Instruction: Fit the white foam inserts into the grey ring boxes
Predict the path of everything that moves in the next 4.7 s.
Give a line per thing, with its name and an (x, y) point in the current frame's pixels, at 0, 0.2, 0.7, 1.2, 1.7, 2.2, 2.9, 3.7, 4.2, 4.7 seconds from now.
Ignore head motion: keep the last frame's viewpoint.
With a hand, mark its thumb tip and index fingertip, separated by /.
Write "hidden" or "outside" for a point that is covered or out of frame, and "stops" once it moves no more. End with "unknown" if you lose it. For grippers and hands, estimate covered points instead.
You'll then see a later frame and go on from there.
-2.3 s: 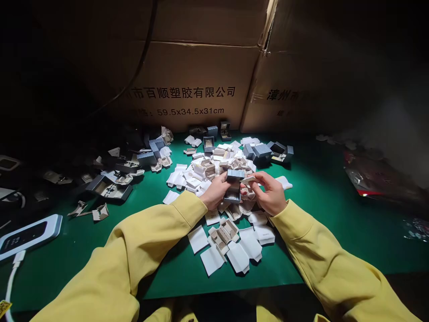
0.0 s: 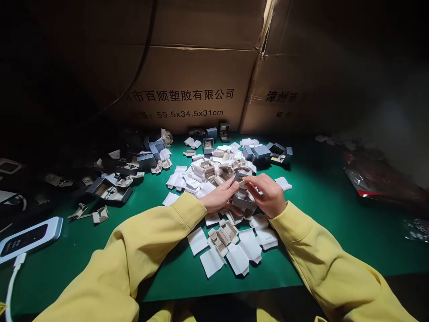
grey ring box: (243, 196) (243, 197) (242, 197) (221, 180) (222, 180) (229, 188) (227, 189) (224, 185) (224, 186) (227, 189)
white foam insert: (243, 184) (243, 185) (241, 188) (223, 181) (224, 182) (229, 190) (227, 190) (226, 186) (225, 187) (227, 191)
white foam insert: hidden hidden hidden hidden (241, 183) (251, 177) (244, 175) (245, 185) (244, 189) (248, 186)
left hand: (240, 184)/(246, 182) (241, 184)/(247, 181) (245, 194)/(248, 183) (223, 168)/(235, 174) (224, 169)/(236, 176) (233, 176)/(244, 180) (233, 176)/(241, 182) stops
right hand: (249, 185)/(241, 181) (248, 185)/(242, 180) (246, 186)/(244, 177) (237, 191)/(233, 182) (244, 186)/(238, 175) (257, 174)/(253, 164) (246, 185)/(246, 171) (246, 193)/(241, 177) (243, 198)/(238, 183) (244, 193)/(242, 178)

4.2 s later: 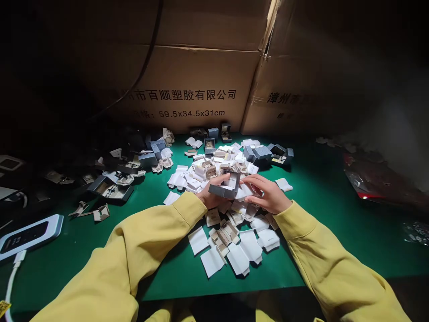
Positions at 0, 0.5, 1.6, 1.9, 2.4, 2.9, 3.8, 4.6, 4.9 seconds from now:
grey ring box: (225, 186) (228, 189) (231, 193) (227, 188) (228, 189) (230, 190) (232, 192) (231, 190) (233, 193)
white foam insert: (227, 187) (229, 191) (230, 195) (227, 190) (228, 191) (229, 192) (232, 194) hidden hidden
white foam insert: (245, 190) (249, 186) (248, 189) (246, 187) (245, 188) (245, 188) (248, 178) stops
left hand: (230, 174)/(239, 182) (232, 175)/(242, 180) (238, 182)/(245, 185) (233, 174)/(242, 180) (235, 176)/(242, 181) (234, 176)/(241, 181) (239, 179)/(242, 184) (238, 182)/(239, 171) (241, 185)/(238, 181)
right hand: (244, 198)/(240, 183) (246, 194)/(244, 178) (245, 192)/(240, 178) (243, 192)/(240, 179) (244, 192)/(239, 178) (244, 191)/(240, 180) (246, 186)/(246, 176) (247, 186)/(248, 171) (247, 186)/(247, 170)

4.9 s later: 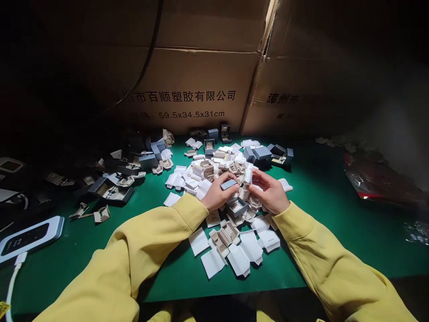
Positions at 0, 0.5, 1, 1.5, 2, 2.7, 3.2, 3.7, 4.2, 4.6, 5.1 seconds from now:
grey ring box: (233, 194) (228, 184) (229, 185) (230, 186) (227, 184) (228, 185) (229, 186) stops
white foam insert: (249, 175) (243, 182) (239, 185) (237, 187) (235, 192) (234, 193) (235, 193) (235, 192) (238, 194) (240, 196) (242, 196)
left hand: (241, 185)/(238, 182) (239, 187)/(232, 178) (239, 190)/(231, 178) (239, 189)/(231, 179) (236, 182)/(228, 177) (232, 181)/(232, 182) (235, 183)/(234, 184) (235, 183)/(233, 183) (238, 183)/(233, 182) stops
right hand: (247, 187)/(247, 171) (242, 194)/(241, 177) (239, 195)/(238, 182) (237, 196)/(236, 185) (238, 197)/(232, 190) (238, 206)/(234, 202) (238, 208)/(236, 208) (237, 205)/(236, 206) (238, 203)/(237, 204) (235, 199)/(235, 191) (237, 199)/(232, 191)

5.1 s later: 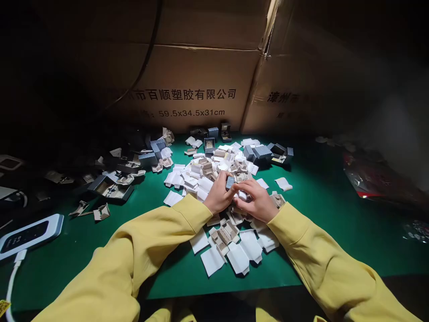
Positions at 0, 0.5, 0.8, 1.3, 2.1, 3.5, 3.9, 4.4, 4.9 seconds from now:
white foam insert: (241, 194) (241, 196) (241, 197) hidden hidden (229, 191) stops
left hand: (238, 184)/(233, 180) (239, 185)/(234, 181) (240, 186)/(234, 181) (240, 186)/(235, 181) (239, 184)/(234, 180) (221, 169)/(225, 177) (223, 171)/(226, 178) stops
right hand: (237, 198)/(232, 189) (234, 200)/(232, 196) (235, 199)/(232, 195) (235, 201)/(234, 202) (234, 201)/(232, 203) (240, 196)/(230, 194) (233, 204)/(227, 194) stops

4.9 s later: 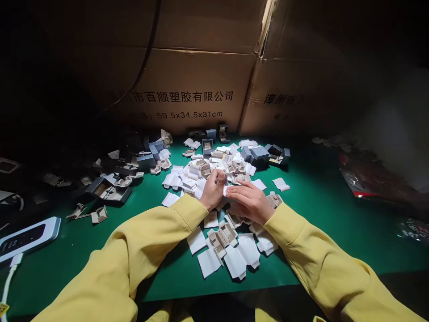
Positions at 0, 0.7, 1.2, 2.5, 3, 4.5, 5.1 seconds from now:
grey ring box: (225, 191) (228, 188) (237, 179) (248, 192) (252, 200) (282, 153) (279, 153)
left hand: (222, 172)/(225, 179) (223, 173)/(227, 171) (238, 182)/(239, 170) (241, 197)/(250, 181) (240, 200)/(252, 186) (283, 157)/(290, 145) (182, 146)/(175, 136)
right hand: (231, 203)/(224, 198) (240, 192)/(232, 192) (244, 187)/(240, 184) (247, 187)/(246, 185) (247, 190)/(252, 191) (264, 185)/(258, 173) (246, 191)/(242, 183)

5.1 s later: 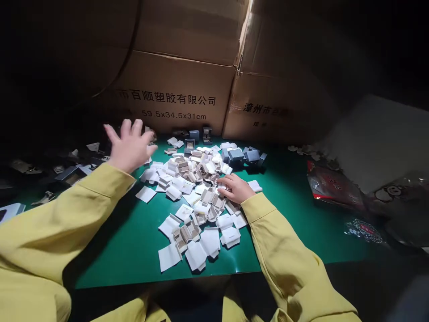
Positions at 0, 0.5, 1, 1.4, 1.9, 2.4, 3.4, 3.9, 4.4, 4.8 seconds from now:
grey ring box: (100, 161) (100, 161) (112, 158) (124, 133) (192, 166) (186, 173) (168, 167) (166, 169) (168, 171) (169, 172)
left hand: (158, 143)/(153, 134) (111, 156)/(102, 153) (120, 158)/(115, 154) (126, 135)/(130, 140) (186, 168)/(182, 150) (178, 162)/(184, 154) (173, 160)/(187, 158) (173, 160)/(186, 160) (177, 161)/(185, 164) (177, 160)/(186, 169)
right hand: (218, 189)/(216, 182) (217, 189)/(214, 184) (218, 188)/(215, 184) (218, 188)/(215, 184) (217, 185)/(215, 175) (223, 178)/(224, 169) (190, 190)/(193, 189) (193, 190)/(197, 187) (195, 183)/(199, 185) (204, 217)/(199, 208)

